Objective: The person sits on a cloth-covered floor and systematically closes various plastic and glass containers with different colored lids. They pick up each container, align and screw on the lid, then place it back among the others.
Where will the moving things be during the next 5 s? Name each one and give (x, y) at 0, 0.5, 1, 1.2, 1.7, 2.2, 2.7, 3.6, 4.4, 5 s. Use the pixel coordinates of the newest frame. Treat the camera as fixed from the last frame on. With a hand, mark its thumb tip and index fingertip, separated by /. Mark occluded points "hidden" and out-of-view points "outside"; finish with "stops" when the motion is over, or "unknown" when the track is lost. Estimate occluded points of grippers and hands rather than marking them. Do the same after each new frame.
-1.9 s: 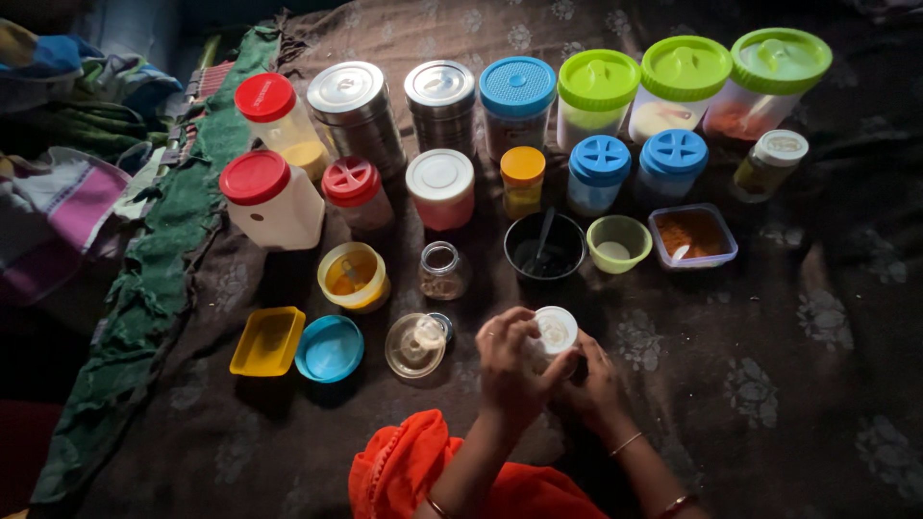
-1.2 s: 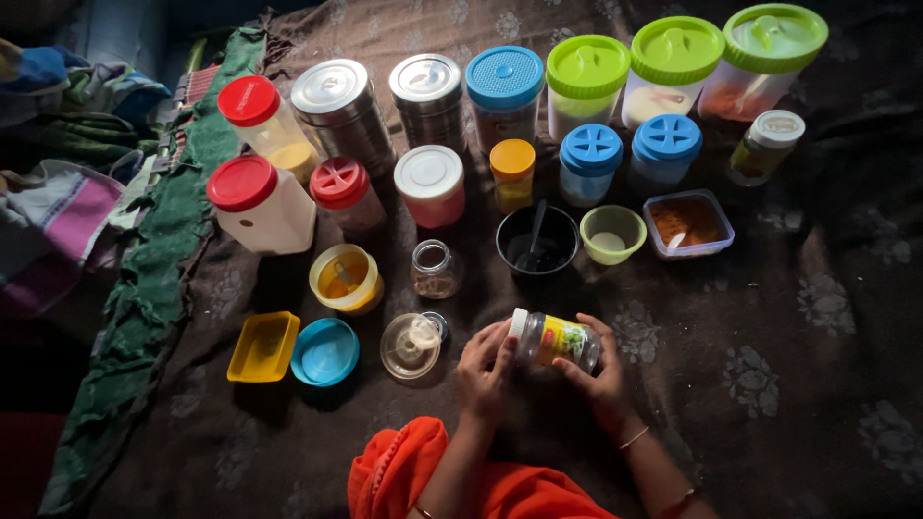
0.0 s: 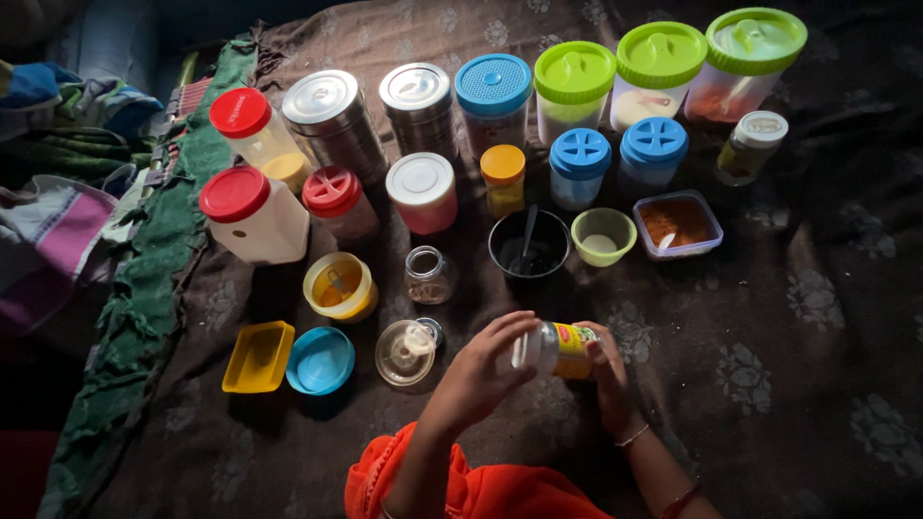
small jar with yellow label and white lid: (557, 350) (559, 350) (558, 351) (556, 356) (564, 366) (433, 298) (263, 287) stops
round yellow tub of turmeric: (340, 287) (340, 287) (340, 287) (340, 287) (340, 287) (340, 287) (340, 287) (343, 291) (544, 354) (544, 350)
left hand: (543, 370)/(537, 313) (534, 355)/(524, 310) (534, 358)/(519, 321) (534, 370)/(522, 317) (550, 399)/(531, 340) (437, 352)/(398, 306) (277, 281)/(239, 267) (374, 306)/(301, 254) (570, 389)/(507, 319) (369, 376)/(348, 358)
right hand: (598, 343)/(577, 328) (597, 346)/(578, 329) (597, 345)/(576, 331) (593, 348)/(573, 332) (607, 347)/(577, 343) (577, 343)/(561, 332) (563, 351)/(559, 338) (568, 354)/(561, 341) (604, 341)/(582, 327) (596, 345)/(578, 332)

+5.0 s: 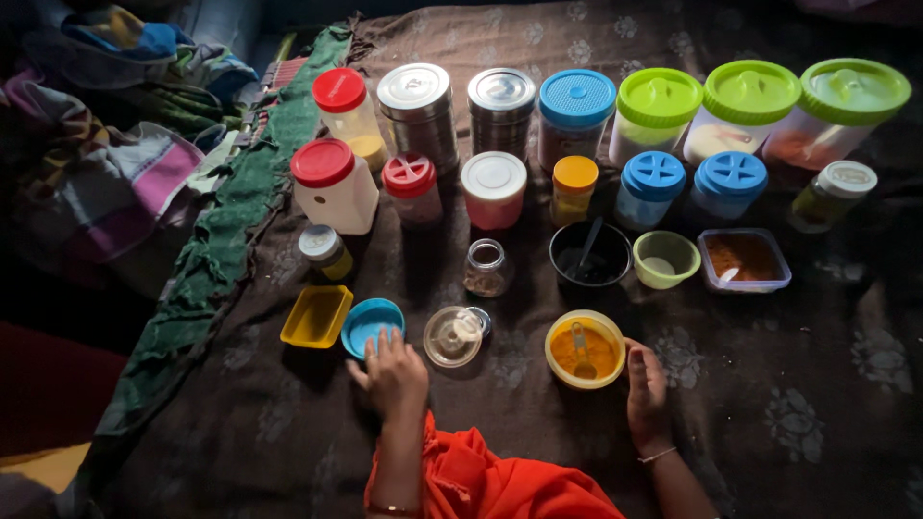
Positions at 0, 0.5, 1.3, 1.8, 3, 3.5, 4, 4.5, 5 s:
round light blue lid: (372, 327) (469, 305) (593, 336) (594, 334) (606, 331) (605, 332) (591, 343) (588, 340) (575, 347)
left hand: (409, 347)/(393, 326) (449, 329)/(456, 320) (544, 326)/(550, 329) (561, 314)/(556, 316) (617, 360)/(596, 324) (566, 366)/(578, 355) (599, 367)/(568, 318) (547, 368)/(554, 371) (580, 372)/(553, 326)
right hand: (639, 353)/(620, 340) (630, 352)/(618, 337) (635, 356)/(622, 328) (622, 356)/(619, 328) (572, 379)/(624, 326) (573, 374)/(625, 321) (563, 379)/(613, 326) (563, 383)/(614, 323) (561, 385)/(598, 328)

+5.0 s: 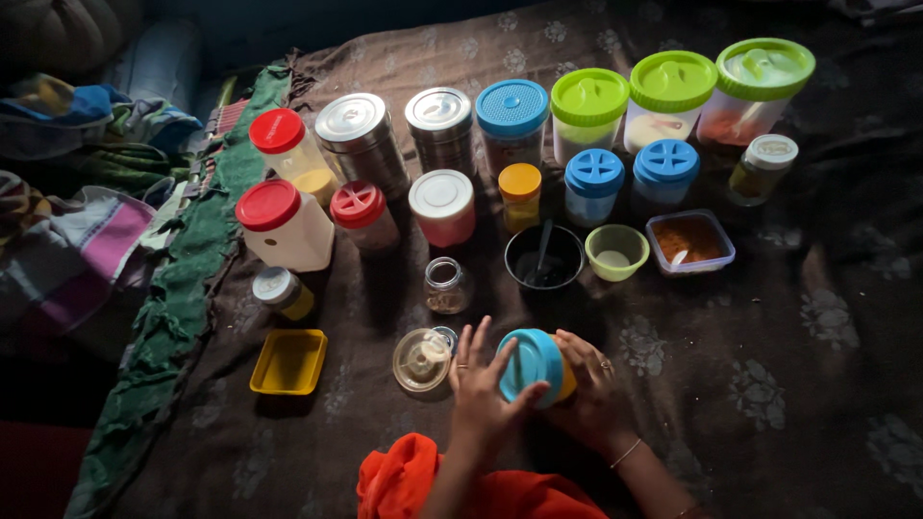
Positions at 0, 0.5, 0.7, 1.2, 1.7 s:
round light blue lid: (529, 368) (545, 359) (547, 357) (544, 372) (543, 376)
left hand: (546, 386)/(516, 343) (552, 397)/(563, 377) (557, 401)/(563, 376) (575, 406)/(531, 331) (564, 418)/(553, 338)
right hand: (533, 400)/(559, 339) (539, 396)/(579, 333) (539, 394)/(581, 332) (531, 404)/(565, 346) (536, 418)/(566, 347)

